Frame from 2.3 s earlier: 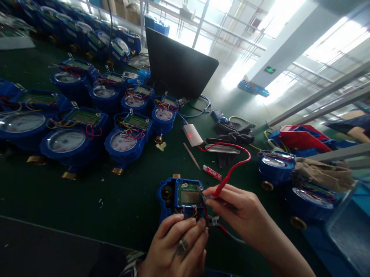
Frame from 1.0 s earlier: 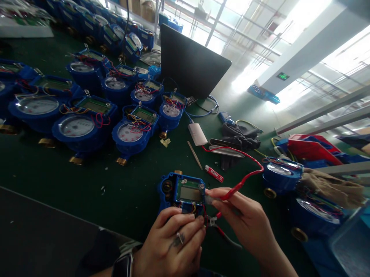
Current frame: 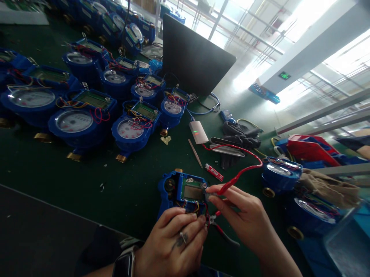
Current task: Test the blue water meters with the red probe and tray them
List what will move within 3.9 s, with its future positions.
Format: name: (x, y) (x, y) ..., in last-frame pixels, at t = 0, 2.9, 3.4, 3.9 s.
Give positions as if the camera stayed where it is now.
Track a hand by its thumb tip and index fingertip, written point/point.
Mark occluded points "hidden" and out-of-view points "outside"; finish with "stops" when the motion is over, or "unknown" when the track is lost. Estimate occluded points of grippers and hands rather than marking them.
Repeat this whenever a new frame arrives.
red probe cable with grey tip: (227, 187) hidden hidden (255, 187)

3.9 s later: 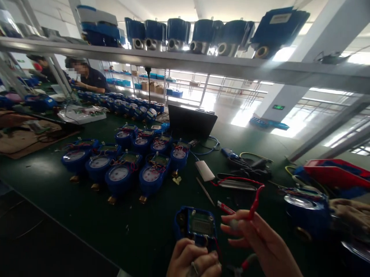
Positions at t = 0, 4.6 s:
red probe cable with grey tip: (251, 213) (265, 236)
left hand: (218, 268)/(220, 265) (112, 176)/(93, 156)
right hand: (238, 217)/(227, 217) (216, 205)/(201, 205)

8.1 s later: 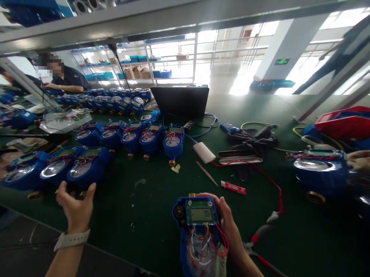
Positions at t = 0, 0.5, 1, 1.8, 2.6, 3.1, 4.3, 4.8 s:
blue water meter with yellow tape: (200, 235) (201, 243) stops
left hand: (98, 183)/(66, 180) (144, 238)/(142, 231) (159, 235)/(161, 227) (159, 235)/(162, 228) (158, 236)/(163, 229) (159, 236)/(164, 228) (132, 231)/(133, 225) (141, 216)/(143, 216)
right hand: (220, 193)/(200, 194) (234, 196)/(232, 194) (254, 223)/(216, 203) (250, 224)/(211, 206) (244, 222)/(210, 207) (244, 221)/(210, 206) (243, 222)/(210, 206) (241, 220)/(211, 206)

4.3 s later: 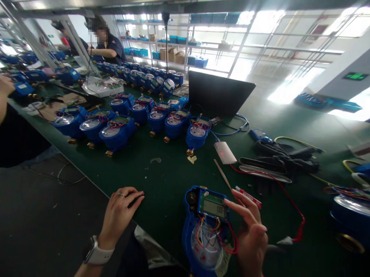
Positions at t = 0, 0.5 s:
left hand: (143, 196)/(143, 192) (153, 188)/(154, 188)

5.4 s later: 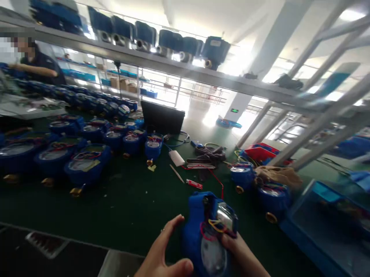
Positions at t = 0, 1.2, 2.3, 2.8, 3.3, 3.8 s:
red-handled cutting pliers: hidden (206, 229) hidden hidden (180, 208) (174, 204)
left hand: (190, 252)/(183, 215) (148, 199)/(153, 194) (151, 190)/(150, 192) (151, 209)/(156, 209) (152, 207)/(156, 207) (155, 197)/(156, 208)

